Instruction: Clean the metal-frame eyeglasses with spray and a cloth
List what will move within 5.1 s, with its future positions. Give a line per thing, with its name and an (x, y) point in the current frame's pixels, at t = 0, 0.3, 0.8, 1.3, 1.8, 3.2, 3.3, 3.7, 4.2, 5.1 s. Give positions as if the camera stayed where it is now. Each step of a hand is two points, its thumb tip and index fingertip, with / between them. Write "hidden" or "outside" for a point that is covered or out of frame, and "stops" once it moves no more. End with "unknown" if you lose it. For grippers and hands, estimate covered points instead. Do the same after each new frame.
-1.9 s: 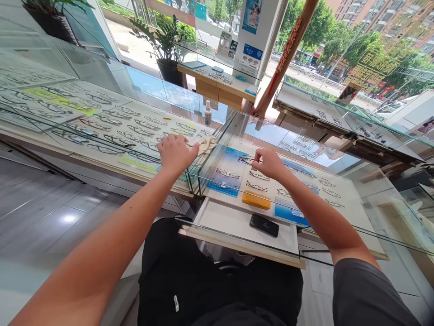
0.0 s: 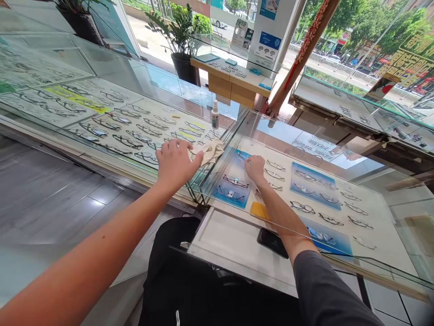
white drawer with glass front: (244, 246) (244, 246) (244, 246) (244, 246) (244, 246) (244, 246) (244, 246) (244, 246) (244, 246) (259, 248)
left hand: (199, 153)/(191, 150) (199, 153)/(191, 150) (199, 152)/(191, 150) (199, 153)/(191, 150) (199, 153)/(190, 150) (199, 153)/(191, 150) (199, 153)/(191, 150) (199, 152)/(191, 150) (201, 151)/(192, 149) (206, 164)/(193, 150)
right hand: (247, 162)/(245, 163) (242, 169)/(241, 172) (242, 168)/(241, 170) (242, 166)/(242, 167) (245, 162)/(242, 165) (243, 166)/(243, 169) (243, 167)/(242, 170) (244, 166)/(242, 171) (221, 192)/(216, 194) (302, 288)/(313, 252)

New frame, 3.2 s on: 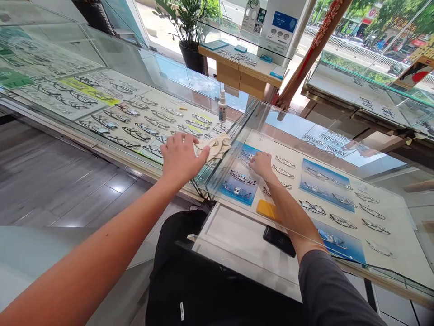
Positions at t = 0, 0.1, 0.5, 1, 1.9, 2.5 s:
white drawer with glass front: (250, 243) (250, 243) (250, 243) (250, 243) (265, 248) (268, 239)
left hand: (205, 148)/(198, 144) (205, 148)/(198, 144) (205, 147)/(197, 144) (207, 146)/(199, 143) (213, 161)/(199, 145) (207, 146)/(204, 146)
right hand: (250, 162)/(250, 165) (250, 162)/(249, 165) (252, 162)/(249, 167) (227, 188)/(222, 190) (310, 293)/(324, 258) (312, 246)/(329, 219)

